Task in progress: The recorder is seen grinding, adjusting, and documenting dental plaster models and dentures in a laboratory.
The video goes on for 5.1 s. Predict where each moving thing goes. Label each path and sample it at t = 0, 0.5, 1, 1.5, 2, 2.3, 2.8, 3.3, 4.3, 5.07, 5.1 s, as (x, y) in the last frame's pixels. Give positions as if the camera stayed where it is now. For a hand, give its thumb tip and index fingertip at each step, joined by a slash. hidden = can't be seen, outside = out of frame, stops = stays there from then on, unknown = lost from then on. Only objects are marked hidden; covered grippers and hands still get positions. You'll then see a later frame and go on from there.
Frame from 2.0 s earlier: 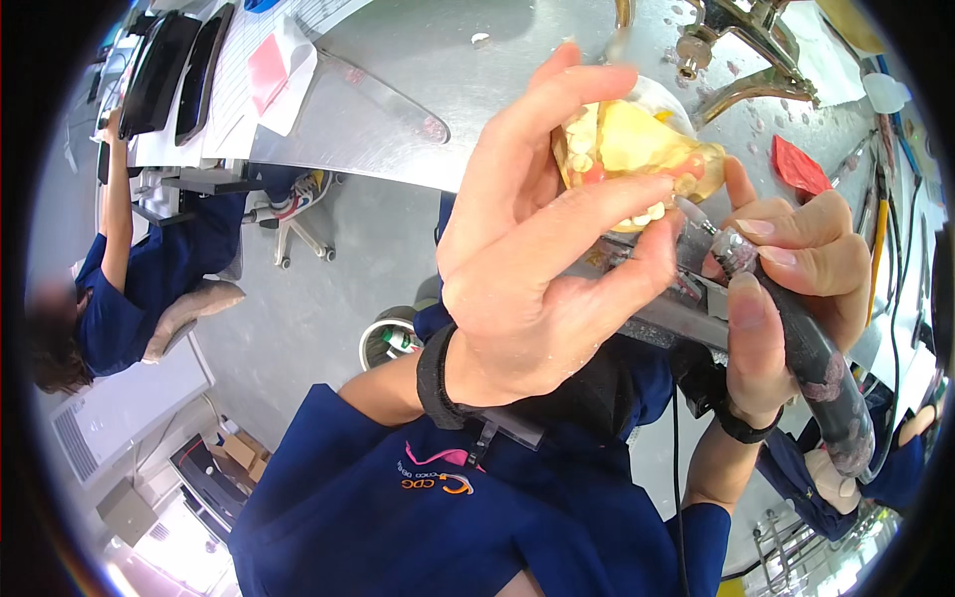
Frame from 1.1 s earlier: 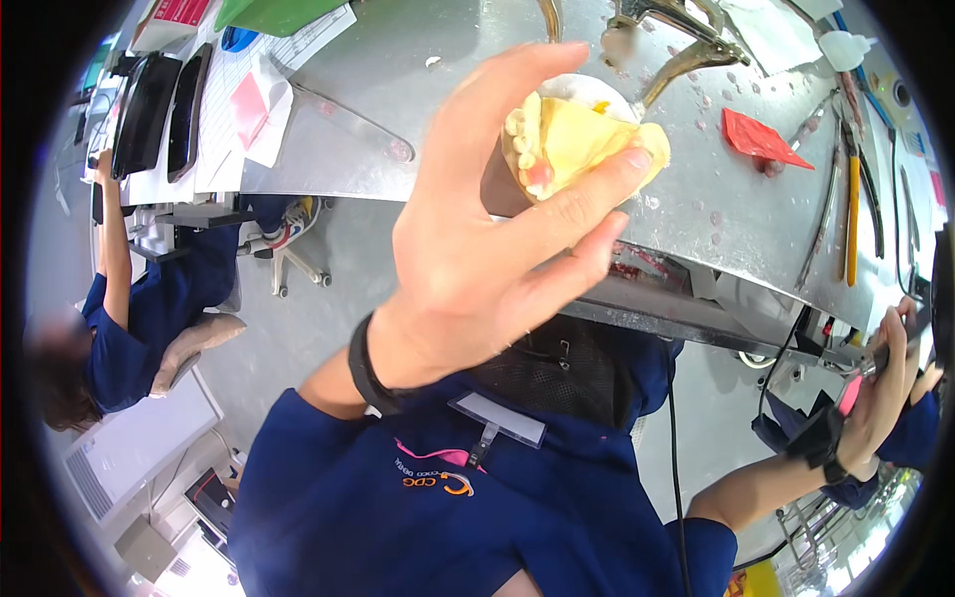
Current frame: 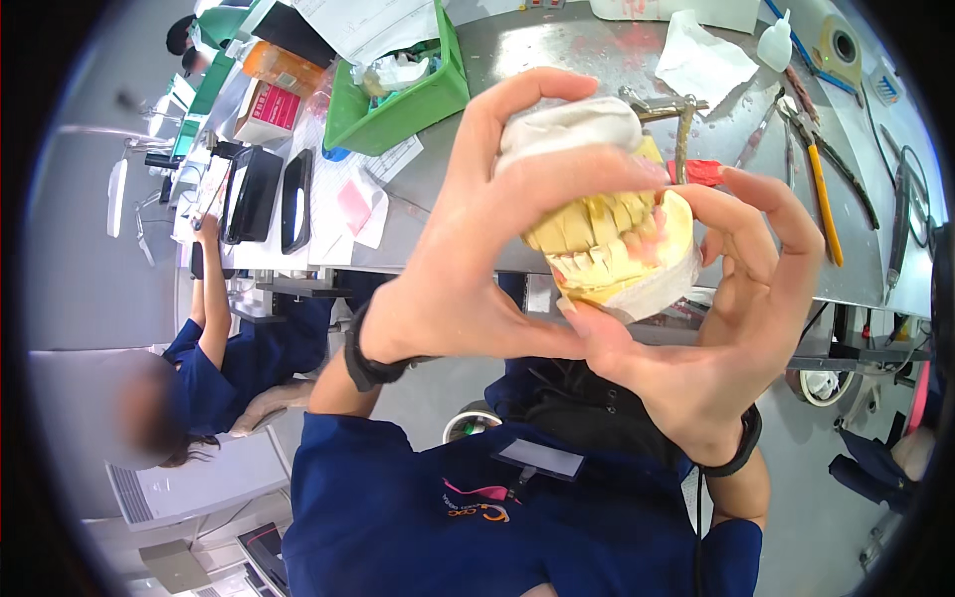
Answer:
metal articulator with yellow dental casts: (612, 231) (592, 239) (564, 212) (555, 241) (563, 243) (548, 224) (563, 220) (566, 215) (577, 222) stops
dark rotary grinding handpiece: (900, 224) (900, 224) (900, 224) (900, 224) (900, 224) (900, 224) (907, 222) (720, 267) (703, 299) (728, 308) (730, 308)
red articulating paper: (698, 173) (698, 173) (698, 161) (616, 247) (619, 248) (644, 209) (713, 176) stops
left hand: (604, 318)/(634, 169) (598, 325)/(602, 168) (594, 266)/(607, 213) (550, 280)/(581, 209) (552, 281)/(579, 200) (586, 238)/(581, 152) outside (592, 259)/(577, 229) (590, 261)/(591, 238) (597, 266)/(594, 239) (597, 267)/(594, 239)
right hand: (595, 312)/(695, 189) (737, 189)/(765, 158) (724, 153)/(741, 158) (625, 226)/(636, 230) (625, 224)/(635, 231) (661, 199)/(672, 204) (900, 205)/(916, 226) (717, 261)/(732, 211) (643, 277)/(669, 255) (652, 278)/(677, 254) (655, 275)/(681, 254)

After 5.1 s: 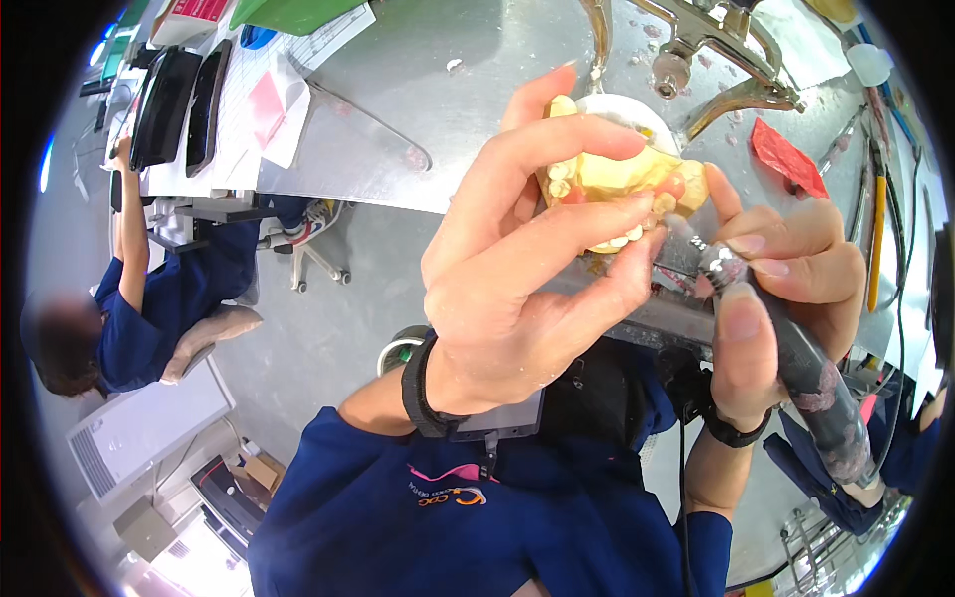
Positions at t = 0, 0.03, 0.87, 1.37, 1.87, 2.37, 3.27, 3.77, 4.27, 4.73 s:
metal articulator with yellow dental casts: (627, 169) (625, 169) (619, 156) (677, 207) (709, 181) (796, 334) (800, 353) (699, 388) outside (637, 584)
dark rotary grinding handpiece: (798, 358) (799, 357) (883, 376) (906, 343) (930, 300) stops
left hand: (630, 236)/(650, 203) (630, 237)/(649, 204) (622, 236)/(652, 187) (530, 175)/outside unknown
right hand: (735, 300)/(772, 275) (742, 298)/(776, 275) (896, 352)/(891, 343) unknown

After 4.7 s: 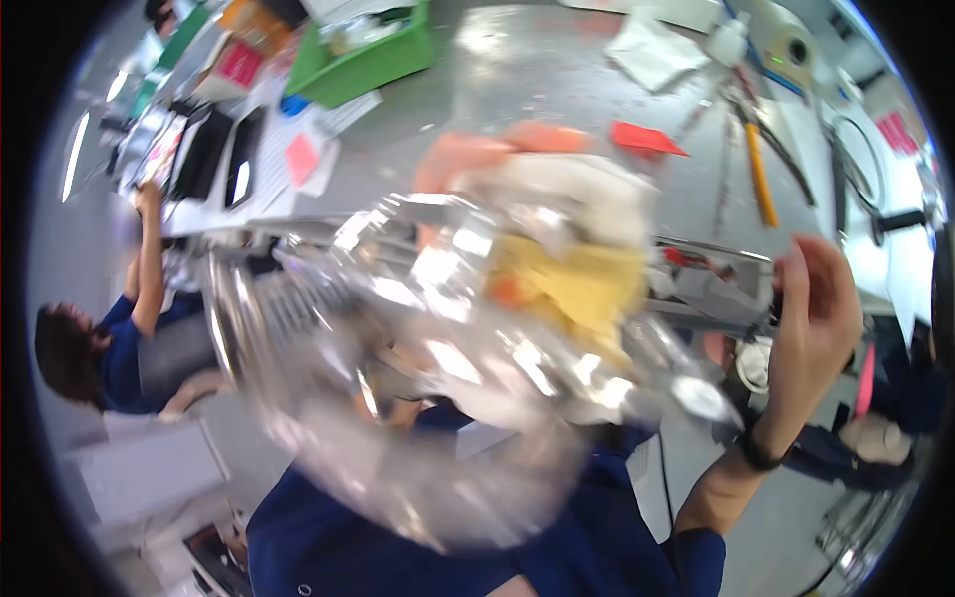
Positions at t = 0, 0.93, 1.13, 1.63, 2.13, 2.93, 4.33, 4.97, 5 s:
metal articulator with yellow dental casts: (552, 291) (542, 263) (571, 262) (587, 262) (586, 270) (357, 181) (310, 171) (579, 128) (564, 131)
slim metal wax carver: (725, 179) (700, 337) (638, 301) (623, 297) (622, 299) (597, 100) hidden hidden hidden
left hand: (376, 252)/(438, 129) (538, 320)/(505, 141) (587, 350)/(552, 174) (600, 376)/(584, 186) (601, 358)/(577, 185) (402, 209)/(306, 91) (333, 218)/(250, 117) (560, 177)/(558, 79) (545, 181)/(550, 85)
right hand: (796, 253)/(795, 242) (768, 409)/(796, 337) (697, 348)/(767, 332) (693, 341)/(752, 317) (687, 343)/(736, 323) (657, 120)/(626, 96) (439, 185)/(508, 71) (792, 106)/(787, 107) (785, 99)/(782, 101)

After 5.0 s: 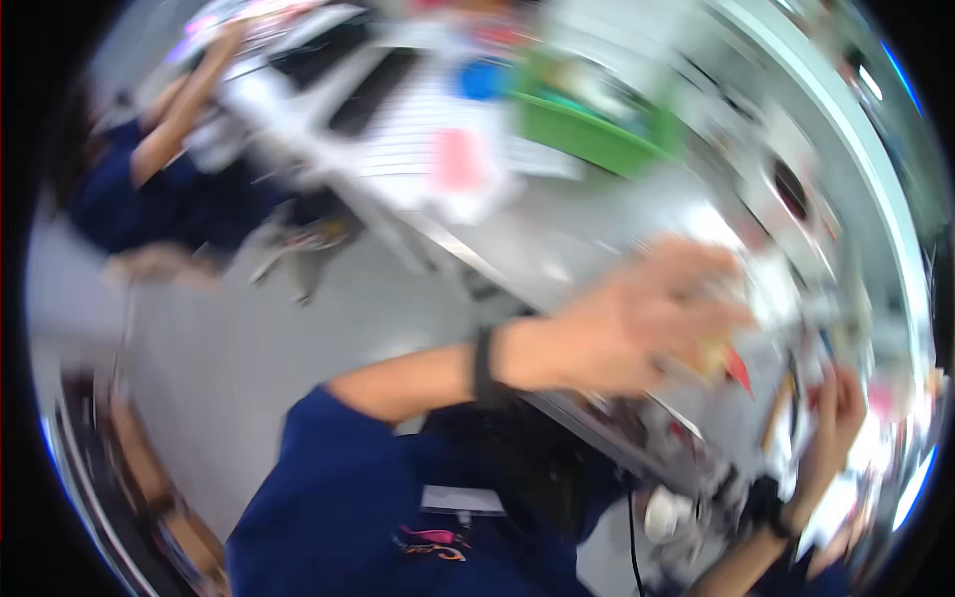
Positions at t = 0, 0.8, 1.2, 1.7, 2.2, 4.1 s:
slim metal wax carver: hidden (780, 329) (770, 386) (782, 341) (765, 353) (775, 360)
left hand: (664, 357)/(739, 320) (676, 358)/(747, 325) (695, 363)/(784, 322) (688, 357)/(776, 328) unknown
right hand: (828, 376)/(823, 372) (809, 300)/(790, 303) (776, 395)/(780, 374) (781, 346)/(784, 330) (769, 353)/(776, 349) (764, 355)/(769, 355)

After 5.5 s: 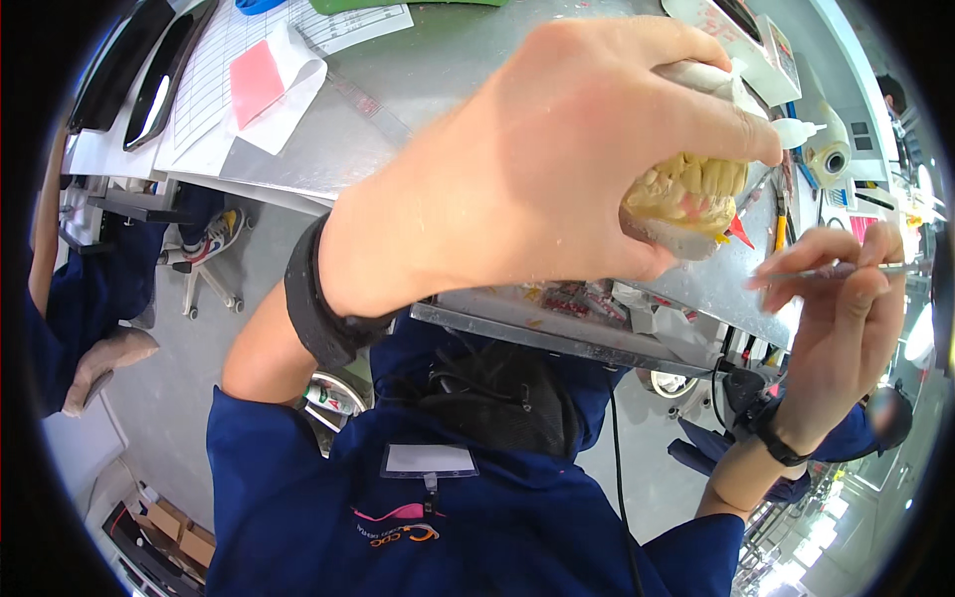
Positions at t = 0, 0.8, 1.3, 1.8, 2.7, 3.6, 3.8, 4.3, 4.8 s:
metal articulator with yellow dental casts: (683, 182) (674, 184) (663, 179) (663, 179) (652, 171) (607, 209) (635, 203) (660, 183) (653, 194)
slim metal wax carver: (836, 272) (781, 304) (792, 290) (791, 283) (780, 234) (749, 176) stops
left hand: (693, 226)/(821, 184) (688, 252)/(815, 232) (678, 237)/(804, 218) (675, 230)/(800, 206) (678, 229)/(795, 173) (580, 211)/(583, 177) (585, 257)/(651, 241) (580, 229)/(635, 238) (586, 275)/(640, 278)
right hand: (884, 302)/(845, 262) (760, 287)/(782, 275) (783, 297)/(794, 275) (782, 286)/(791, 270) (795, 216)/(784, 201) (614, 282)/(680, 181) (623, 280)/(695, 179) (639, 259)/(693, 181) (634, 267)/(696, 179)

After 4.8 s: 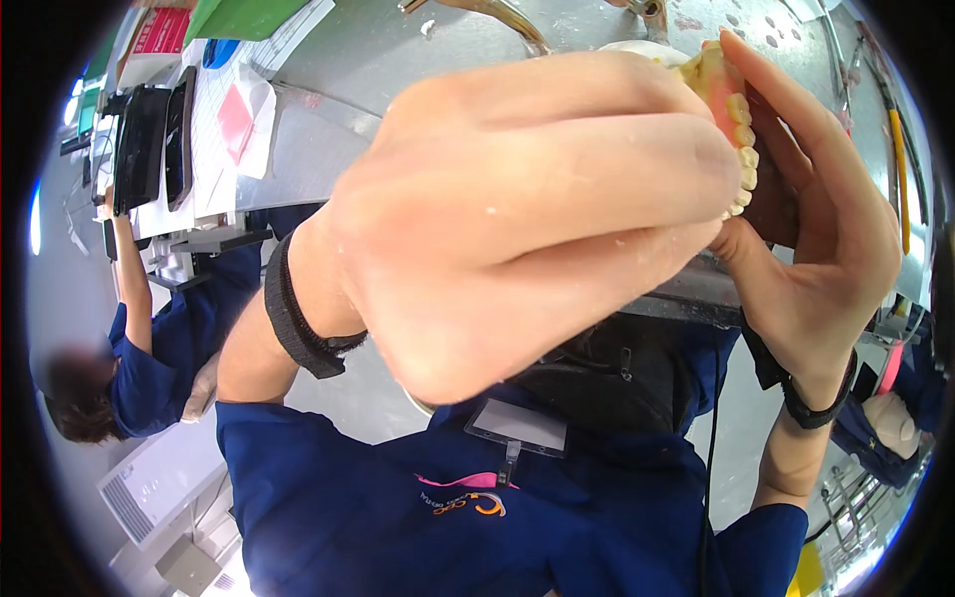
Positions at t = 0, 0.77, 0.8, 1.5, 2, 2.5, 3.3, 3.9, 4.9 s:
metal articulator with yellow dental casts: (713, 90) (713, 67) (711, 67) (702, 100) (688, 109) (660, 105) stops
dark rotary grinding handpiece: hidden hidden hidden hidden hidden hidden (815, 394) (780, 370) (780, 367)
left hand: (619, 223)/(688, 221) (599, 275)/(674, 200) (597, 281)/(676, 206) (596, 251)/(672, 197) (617, 218)/(655, 202) (664, 327)/(680, 314) (681, 296)/(688, 276) (678, 301)/(673, 244) (679, 295)/(681, 243)

